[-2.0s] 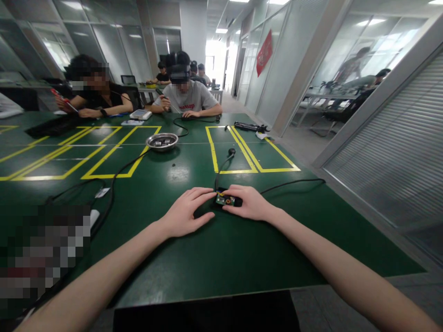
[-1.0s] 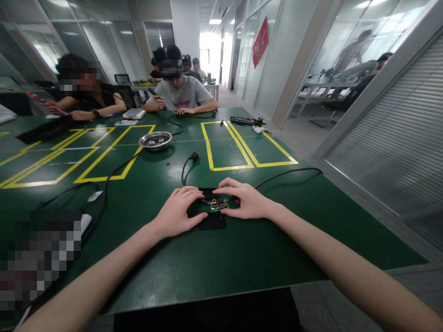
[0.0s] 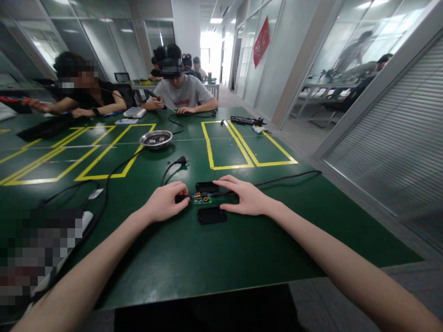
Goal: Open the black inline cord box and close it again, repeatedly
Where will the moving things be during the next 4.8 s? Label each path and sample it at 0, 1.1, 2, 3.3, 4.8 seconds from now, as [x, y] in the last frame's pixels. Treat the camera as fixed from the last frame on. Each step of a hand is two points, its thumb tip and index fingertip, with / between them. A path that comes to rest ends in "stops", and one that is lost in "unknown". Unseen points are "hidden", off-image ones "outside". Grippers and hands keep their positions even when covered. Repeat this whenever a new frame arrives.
power cord with inline circuit board: [202, 198] [203, 200] [201, 199] [202, 209] [202, 208]
black cord box bottom shell: [212, 215] [202, 217] stops
left hand: [188, 199]/[185, 199] [188, 200]/[191, 201] [187, 199]/[190, 200] [184, 207]/[182, 211] [191, 212]/[185, 213]
right hand: [221, 207]/[211, 184] [212, 216]/[206, 191] [213, 211]/[205, 190] [220, 199]/[221, 204] [214, 214]/[217, 210]

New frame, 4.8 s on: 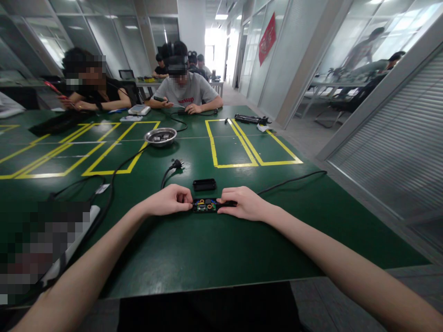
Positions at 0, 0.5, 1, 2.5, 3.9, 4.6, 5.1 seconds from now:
black cord box top cover: [204, 184] [204, 184] [204, 184] [206, 190] [207, 192] [208, 200] [207, 200]
left hand: [194, 209]/[188, 210] [197, 205]/[190, 209] [193, 190]/[189, 191] [195, 197]/[196, 186] [193, 195]/[196, 189] [198, 201]/[199, 196] [202, 197]/[201, 200]
right hand: [217, 212]/[220, 208] [215, 211]/[218, 207] [220, 196]/[215, 191] [222, 189]/[216, 186] [222, 191]/[215, 184] [220, 200]/[213, 192] [217, 204]/[209, 197]

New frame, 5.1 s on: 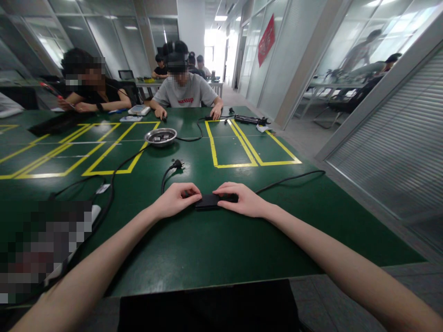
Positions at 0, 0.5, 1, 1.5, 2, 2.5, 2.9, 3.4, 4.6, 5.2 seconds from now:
power cord with inline circuit board: [207, 203] [209, 202] [212, 203] [213, 202] [212, 199] [218, 196] [216, 198] [215, 200] [285, 144] [278, 162]
black cord box top cover: [207, 200] [209, 200] [212, 200] [213, 200] [212, 196] [218, 193] [216, 196] [215, 198] [284, 142] [278, 159]
black cord box bottom shell: [207, 207] [209, 207] [212, 207] [213, 206] [212, 202] [218, 200] [216, 202] [215, 203] [286, 148] [278, 165]
left hand: [203, 196]/[201, 200] [207, 197]/[202, 201] [213, 212]/[197, 206] [213, 210]/[203, 204] [211, 206]/[204, 199] [204, 198]/[218, 187] [213, 204]/[212, 195] [213, 206]/[211, 196] [206, 202]/[214, 195] [206, 202]/[213, 196]
right hand: [217, 204]/[210, 196] [214, 209]/[210, 199] [215, 211]/[215, 202] [217, 208]/[220, 203] [215, 204]/[212, 195] [220, 189]/[221, 186] [217, 204]/[214, 194] [218, 206]/[215, 199] [278, 148]/[284, 148] [274, 164]/[280, 157]

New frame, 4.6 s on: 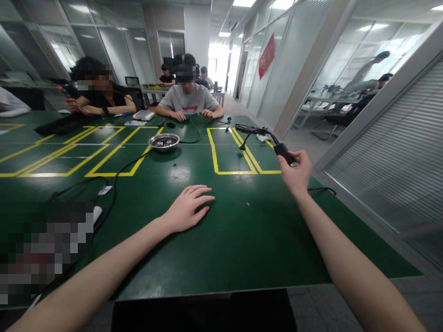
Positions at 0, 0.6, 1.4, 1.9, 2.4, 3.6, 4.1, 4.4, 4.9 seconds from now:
power cord with inline circuit board: [284, 154] [277, 171] [279, 175] [282, 172] hidden [227, 204] [221, 209] [220, 212] [212, 207]
black cord box top cover: [283, 151] [277, 168] [282, 168] hidden hidden [212, 191] [208, 190] [208, 190] [214, 193]
black cord box bottom shell: [285, 158] [277, 173] [277, 179] [277, 176] hidden [223, 231] stops
left hand: [206, 207]/[214, 201] [206, 207]/[213, 202] [207, 209]/[213, 208] [207, 210]/[213, 208] [207, 210]/[213, 209] [214, 229]/[213, 198] [209, 208]/[211, 206] [208, 213]/[211, 211] [202, 207]/[206, 203]
right hand: [277, 157]/[283, 158] [273, 172]/[279, 166] [287, 166]/[284, 170] [274, 172]/[280, 172] unknown

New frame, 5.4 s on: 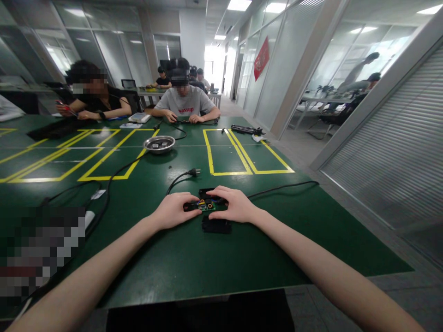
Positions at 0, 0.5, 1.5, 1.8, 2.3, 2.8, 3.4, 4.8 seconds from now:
power cord with inline circuit board: [207, 205] [207, 207] [206, 206] [207, 207] [207, 207] [206, 207] [206, 224] [204, 219]
black cord box bottom shell: [217, 225] [209, 225] [208, 221] stops
left hand: [201, 212]/[201, 205] [200, 211]/[200, 205] [200, 211]/[201, 205] [200, 213]/[201, 205] [199, 213]/[200, 206] [198, 213]/[199, 206] [198, 233]/[192, 227] [196, 206]/[191, 215]
right hand: [209, 221]/[204, 196] [210, 222]/[204, 196] [216, 213]/[213, 202] [214, 215]/[212, 204] [214, 214]/[213, 204] [212, 214]/[212, 204] [215, 233]/[213, 222] [217, 212]/[209, 207]

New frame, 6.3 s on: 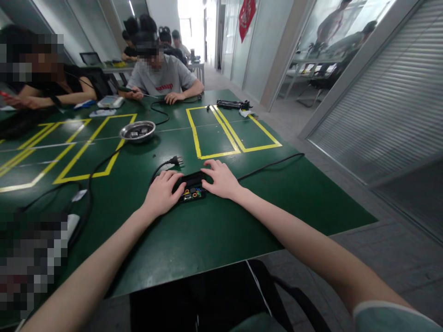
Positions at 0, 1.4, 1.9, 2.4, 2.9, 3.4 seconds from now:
black cord box top cover: [192, 179] [191, 192] stops
left hand: [183, 184]/[184, 178] [189, 204]/[187, 195] [191, 201]/[193, 193] [195, 201]/[196, 191] [191, 194]/[194, 193] [195, 199]/[190, 192]
right hand: [201, 181]/[199, 172] [202, 200]/[199, 194] [202, 203]/[192, 191] [196, 202]/[192, 192] [199, 199]/[190, 200] [198, 203]/[193, 191]

